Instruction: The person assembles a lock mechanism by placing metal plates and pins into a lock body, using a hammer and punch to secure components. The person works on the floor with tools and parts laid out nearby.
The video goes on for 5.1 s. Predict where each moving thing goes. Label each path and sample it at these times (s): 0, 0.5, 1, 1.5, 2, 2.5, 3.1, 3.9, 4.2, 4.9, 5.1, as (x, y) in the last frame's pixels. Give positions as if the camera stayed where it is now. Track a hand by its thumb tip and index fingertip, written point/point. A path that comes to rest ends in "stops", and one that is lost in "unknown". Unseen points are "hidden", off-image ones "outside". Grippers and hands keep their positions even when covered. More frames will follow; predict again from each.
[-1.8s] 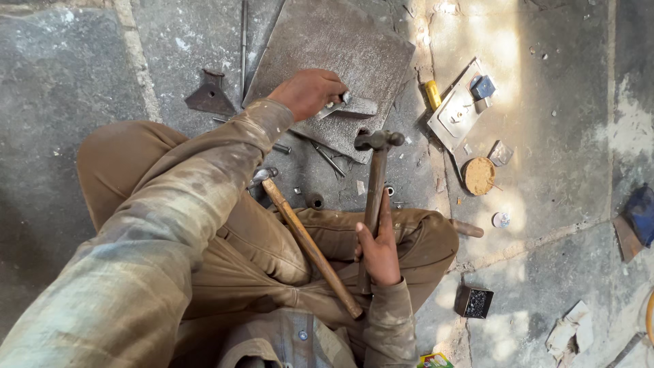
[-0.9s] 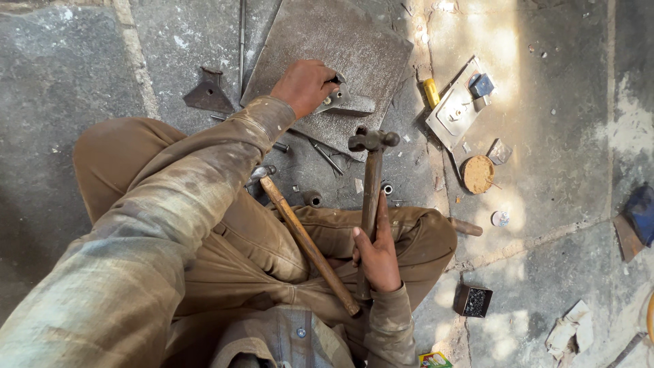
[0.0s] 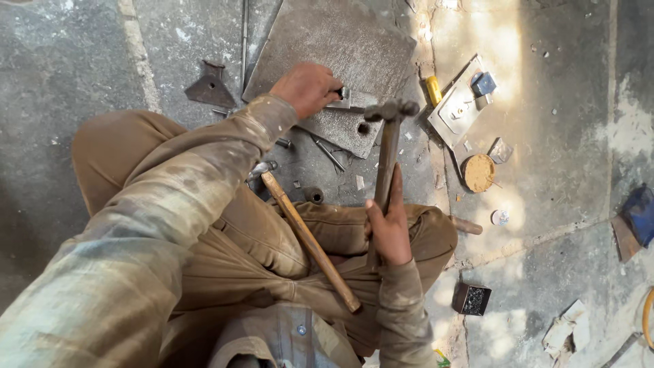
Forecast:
large ball-peen hammer with dark handle: (386, 164) (378, 188) (408, 154) (375, 136) (359, 217) (368, 228) (455, 249) (451, 235) (456, 237) (456, 255) (454, 256)
small metal plate with holes: (340, 98) (339, 100) (334, 100) (341, 96) hidden hidden hidden (363, 131) (371, 135) stops
rectangular steel block: (355, 101) (355, 101) (355, 101) (355, 101) (360, 105) (319, 60) (207, 38) (224, 31) stops
short dark bolt: (341, 92) (341, 83) (337, 81) (340, 82) (318, 121) (296, 158) (296, 158) (328, 157) (341, 157) (326, 174) (326, 174)
tapered steel punch: hidden hidden hidden hidden hidden hidden hidden hidden hidden (248, 189) (241, 169)
left hand: (339, 97)/(338, 88) (341, 91)/(332, 88) (337, 90)/(332, 87) (339, 92)/(338, 87) (346, 121)/(341, 83) (317, 69)/(300, 59) (273, 25)/(264, 27) (369, 140)/(368, 114) (317, 151)/(326, 139) (238, 178)/(249, 172) (231, 165)/(237, 156)
right hand: (372, 204)/(402, 167) (361, 227)/(392, 189) (383, 207)/(424, 160) (370, 169)/(403, 125) (353, 241)/(367, 211) (365, 242)/(372, 214) (430, 277)/(463, 250) (442, 259)/(458, 230) (447, 260)/(463, 229) (447, 277)/(461, 245) (445, 278)/(460, 247)

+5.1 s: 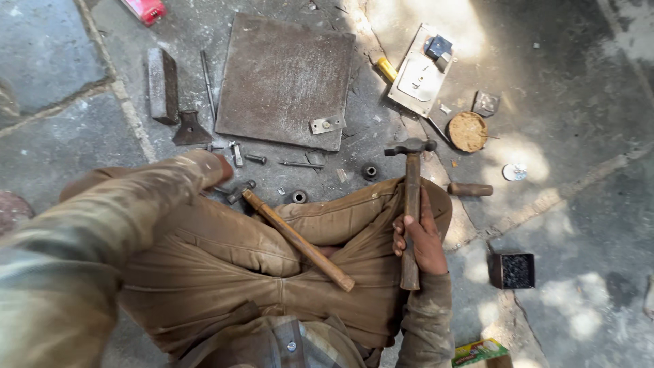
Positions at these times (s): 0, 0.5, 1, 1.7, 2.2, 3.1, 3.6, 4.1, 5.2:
large ball-peen hammer with dark handle: (412, 196) (386, 183) (353, 148) (348, 143) (337, 203) (344, 199) (344, 199) (344, 199) (367, 175)
small metal plate with holes: (325, 125) (325, 125) (329, 105) (327, 107) (328, 120) (369, 128) (365, 134) (369, 130) (253, 44)
tapered steel punch: (224, 187) (283, 89) (319, 94) (306, 87) (300, 152) stops
left hand: (212, 185)/(218, 178) (295, 103)/(297, 92) (329, 105)/(328, 100) (320, 97)/(324, 95) (314, 125)/(318, 113) (353, 134)/(354, 134) (355, 135)/(354, 132) (356, 136)/(355, 133) (262, 68)/(251, 28)
right hand: (407, 220)/(422, 189) (378, 216)/(405, 182) (357, 194)/(382, 156) (345, 172)/(370, 145) (352, 209)/(347, 203) (365, 143)/(361, 134) (360, 153)/(357, 148) (362, 150)/(362, 154) (363, 170)/(369, 125)

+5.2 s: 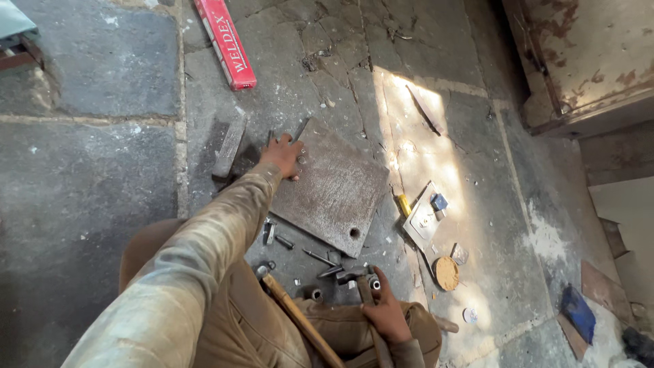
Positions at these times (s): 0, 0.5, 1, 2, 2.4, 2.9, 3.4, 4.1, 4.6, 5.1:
large ball-peen hammer with dark handle: (371, 312) (344, 215) (336, 182) (323, 182) (315, 185) (322, 199) (336, 224) (315, 189) (321, 195) (337, 234)
small metal plate with holes: (297, 155) (299, 160) (297, 160) (294, 161) (294, 162) (299, 167) (304, 171) (298, 177) (295, 179) hidden
left hand: (298, 177)/(302, 144) (297, 180)/(299, 144) (297, 181)/(298, 145) (296, 181)/(295, 146) (295, 181)/(295, 146) (292, 165)/(297, 151) (297, 181)/(291, 172) (293, 181)/(281, 171) (290, 180)/(277, 169) (349, 225)/(349, 225)
right hand: (363, 301)/(375, 262) (338, 238)/(360, 213) (328, 202)/(349, 179) (322, 206)/(335, 180) (314, 206)/(325, 180) (320, 218)/(331, 192) (330, 246)/(345, 218) (312, 211)/(322, 183) (319, 215)/(330, 188) (368, 257)/(367, 246)

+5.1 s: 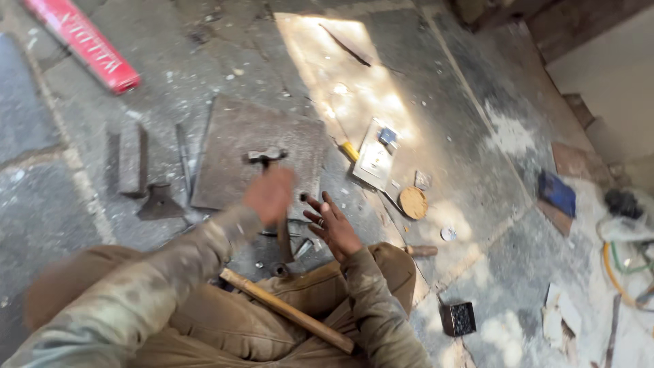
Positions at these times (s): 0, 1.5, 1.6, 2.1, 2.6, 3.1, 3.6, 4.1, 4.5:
large ball-peen hammer with dark handle: (278, 199) (263, 205) stops
small metal plate with holes: hidden (396, 332) (390, 343) (380, 342) (382, 340) (383, 338) (382, 339) (389, 354) (413, 337)
lock body with blue box: (376, 154) (393, 310) (394, 322) (398, 327) (402, 320) (404, 317) (407, 320) (410, 325) (382, 327)
left hand: (288, 185)/(291, 184) (374, 349)/(384, 315) (372, 363)/(381, 327) outside/(393, 323) (372, 367)/(393, 319) (373, 367)/(390, 316) outside/(390, 320) (381, 327)/(371, 285) (370, 298)/(359, 286)
right hand: (326, 209)/(326, 197) (406, 336)/(402, 324) (395, 345)/(392, 333) (385, 341)/(385, 343) (386, 349)/(390, 339) (388, 348)/(391, 339) (388, 349)/(390, 340) (413, 355)/(404, 348) (420, 351)/(417, 341)

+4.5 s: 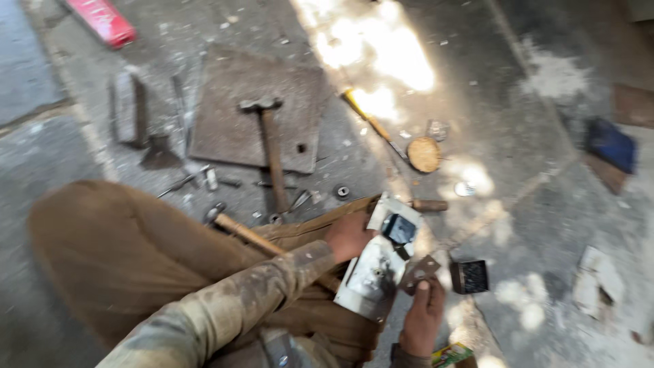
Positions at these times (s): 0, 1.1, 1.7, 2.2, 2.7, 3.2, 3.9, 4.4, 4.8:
small ball-peen hammer with light handle: (266, 244) (266, 244) (301, 212) (366, 215) (393, 195) stops
small metal plate with holes: (420, 274) (293, 279) (310, 249) (371, 223) (322, 250) (374, 198) (257, 218) (323, 189) (338, 317)
rectangular steel block: (130, 109) (130, 109) (147, 91) (240, 159) (255, 180) (193, 173) stops
lock body with blue box: (379, 258) (318, 107) stops
reddish hollow cylinder: hidden outside outside outside outside outside (69, 139) (141, 85) (244, 205)
T-handle tap wrench: (184, 181) (184, 181) (184, 181) (184, 181) (184, 181) (154, 123) (156, 147) stops
left hand: (376, 236)/(367, 226) (223, 78)/(222, 79) (158, 103)/(130, 83) (231, 167)/(242, 148) (245, 186)/(255, 172) (195, 172)/(194, 142) (137, 177)/(132, 164) (158, 193)/(152, 183) (239, 253)/(242, 247)
right hand: (425, 286)/(425, 278) (303, 278)/(301, 273) (319, 247)/(320, 245) (380, 221)/(376, 224) (337, 253)/(328, 254) (382, 204)/(383, 201) (263, 215)/(266, 215) (328, 192)/(328, 197) (348, 319)/(345, 320)

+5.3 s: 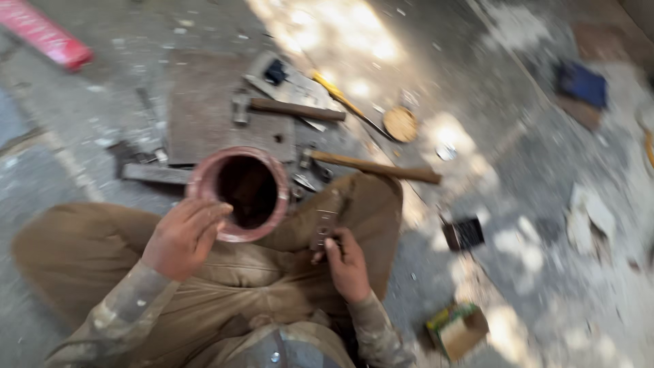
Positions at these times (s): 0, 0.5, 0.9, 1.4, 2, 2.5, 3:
small metal plate with holes: (324, 231) (314, 229) (280, 210) (270, 189) (270, 181) stops
long tool with red and black handle: hidden hidden hidden hidden (417, 222) (282, 147) (295, 130)
left hand: (218, 226)/(224, 209) (119, 122)/(120, 112) (274, 222)/(273, 171) (276, 212)/(264, 162) (273, 202)/(268, 157) (270, 195)/(268, 153) (264, 199)/(272, 163)
right hand: (328, 241)/(322, 238) (317, 228)/(316, 223) (302, 227)/(299, 220) (387, 276)/(392, 259) (471, 239)/(462, 222) (288, 137)/(304, 131) (287, 125)/(297, 118)

